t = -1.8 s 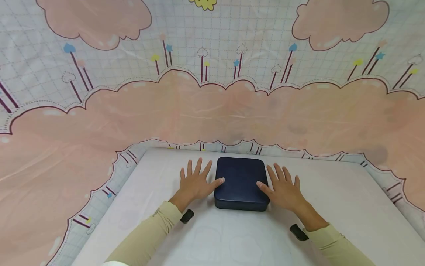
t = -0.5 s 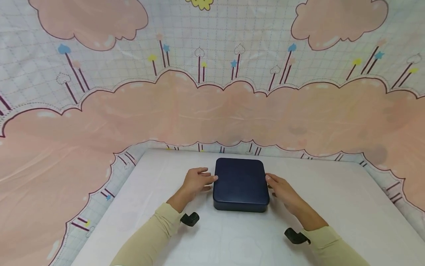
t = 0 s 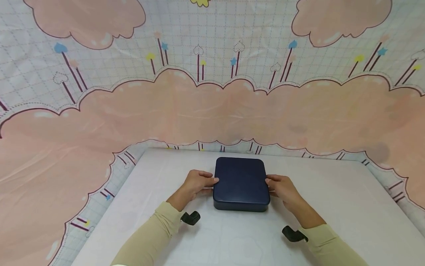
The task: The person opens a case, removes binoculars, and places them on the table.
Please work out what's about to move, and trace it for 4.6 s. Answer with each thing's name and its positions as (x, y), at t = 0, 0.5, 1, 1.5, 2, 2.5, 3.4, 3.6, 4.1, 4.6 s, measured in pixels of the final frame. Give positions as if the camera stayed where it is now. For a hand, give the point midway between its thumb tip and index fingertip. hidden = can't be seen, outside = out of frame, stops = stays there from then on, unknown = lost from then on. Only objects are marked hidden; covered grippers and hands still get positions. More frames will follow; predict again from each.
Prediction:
dark blue square lid: (241, 180) (241, 180) (241, 180) (241, 180) (240, 179) (239, 174) (232, 171) (229, 170) (221, 169) (214, 169)
left hand: (212, 178) (212, 179) (213, 179) (213, 179) (213, 178) (211, 172) (202, 168) (200, 168) (191, 167) (184, 167)
right hand: (261, 178) (261, 179) (260, 181) (260, 182) (259, 180) (259, 175) (252, 171) (250, 170) (241, 169) (235, 168)

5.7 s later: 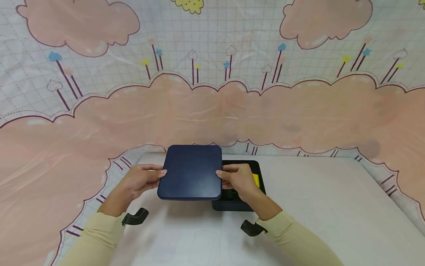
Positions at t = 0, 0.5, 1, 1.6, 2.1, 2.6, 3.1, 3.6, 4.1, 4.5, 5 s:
dark blue square lid: (192, 171) (184, 172) (177, 173) (169, 174) (166, 176) (164, 179) (163, 183) (162, 186) (160, 190) (160, 195) (160, 198)
left hand: (163, 171) (156, 172) (148, 173) (141, 173) (137, 176) (138, 176) (137, 179) (134, 183) (135, 187) (134, 192) (133, 196)
right hand: (213, 171) (207, 170) (200, 171) (193, 172) (190, 175) (185, 182) (184, 187) (183, 189) (181, 194) (181, 198) (180, 201)

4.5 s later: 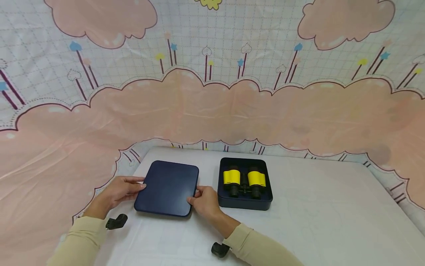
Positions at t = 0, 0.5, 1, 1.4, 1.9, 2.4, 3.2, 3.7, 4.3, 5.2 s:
left hand: (142, 185) (141, 188) (142, 189) (142, 190) (141, 187) (149, 183) (176, 174) (195, 169) (211, 168) (216, 180)
right hand: (187, 193) (186, 195) (186, 197) (184, 200) (188, 196) (190, 190) (211, 182) (229, 175) (244, 172) (238, 179)

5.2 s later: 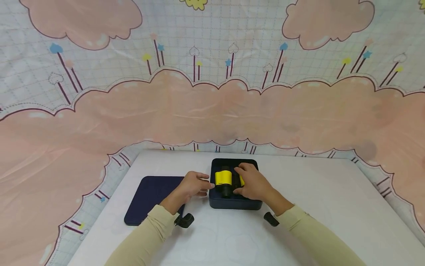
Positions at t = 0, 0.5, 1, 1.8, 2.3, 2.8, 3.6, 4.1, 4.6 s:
yellow and black binoculars: (236, 180) (236, 180) (236, 179) (236, 179) (236, 179) (236, 179) (239, 172) (244, 167) (251, 165)
right hand: (230, 180) (229, 184) (228, 184) (228, 183) (228, 183) (228, 183) (230, 175) (236, 171) (243, 169)

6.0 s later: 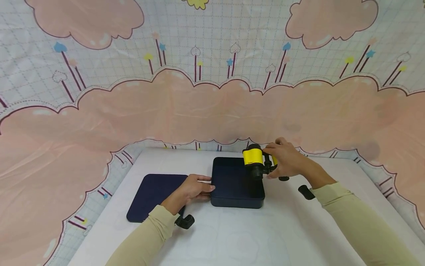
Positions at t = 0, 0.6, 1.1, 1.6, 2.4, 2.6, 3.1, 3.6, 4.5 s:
yellow and black binoculars: (267, 160) (273, 160) (278, 159) (283, 160) (288, 162) (291, 163) (292, 163) (295, 164) (300, 167)
right hand: (259, 164) (265, 164) (270, 163) (274, 164) (280, 166) (282, 167) (285, 168) (287, 169) (291, 172)

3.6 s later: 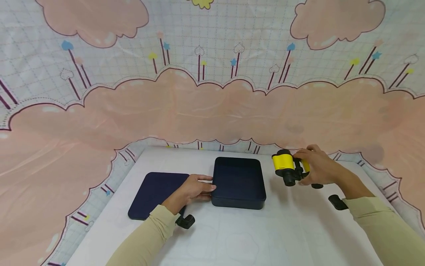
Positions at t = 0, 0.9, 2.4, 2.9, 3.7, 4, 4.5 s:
yellow and black binoculars: (297, 166) (302, 168) (303, 174) (303, 176) (302, 180) stops
right hand: (289, 170) (293, 173) (295, 178) (295, 180) (294, 184) (294, 186) (292, 188)

